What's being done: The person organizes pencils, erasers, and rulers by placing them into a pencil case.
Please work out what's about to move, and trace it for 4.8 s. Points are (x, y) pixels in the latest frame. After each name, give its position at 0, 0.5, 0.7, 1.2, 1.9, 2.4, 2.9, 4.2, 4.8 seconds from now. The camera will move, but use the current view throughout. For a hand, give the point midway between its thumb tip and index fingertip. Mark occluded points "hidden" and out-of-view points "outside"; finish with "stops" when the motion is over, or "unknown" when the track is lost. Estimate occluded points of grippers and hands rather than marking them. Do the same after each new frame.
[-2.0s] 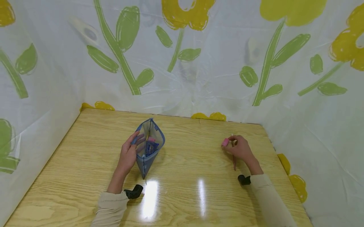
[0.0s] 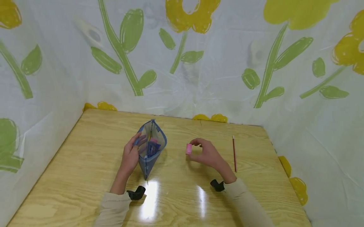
pink eraser: (189, 149) (177, 145) (173, 143) (164, 136) hidden hidden hidden hidden hidden
right hand: (188, 152) (175, 147) (171, 145) (163, 139) (156, 133) (168, 134) (181, 141) (214, 148) (235, 146)

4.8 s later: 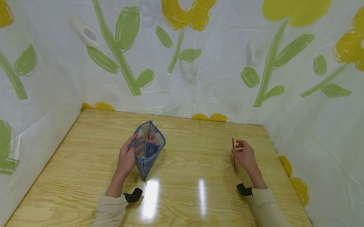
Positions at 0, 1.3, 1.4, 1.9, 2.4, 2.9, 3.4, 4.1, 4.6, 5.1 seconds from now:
red pencil: (234, 153) (234, 154) (234, 154) (228, 152) (219, 155) (206, 157) (194, 149) (170, 133) (154, 136) (149, 136)
right hand: (234, 146) (233, 148) (234, 148) (229, 145) (218, 148) (206, 150) (195, 144) (173, 127) (152, 135) (148, 135)

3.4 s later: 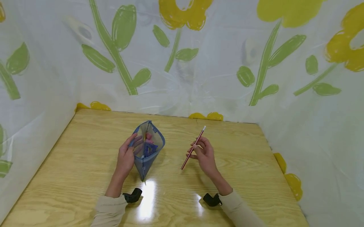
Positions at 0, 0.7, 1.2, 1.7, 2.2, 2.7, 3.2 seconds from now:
blue mesh pencil case: (147, 149) (147, 150) (145, 150) (144, 150) (145, 149) (145, 149) (156, 149)
red pencil: (193, 148) (170, 131) (152, 135) (148, 135) (145, 141) (143, 145) hidden
left hand: (133, 140) (133, 140) (133, 140) (133, 140) (133, 140) (131, 140) (147, 138)
right hand: (193, 143) (171, 127) (150, 135) (146, 134) (147, 134) (156, 137) (173, 147)

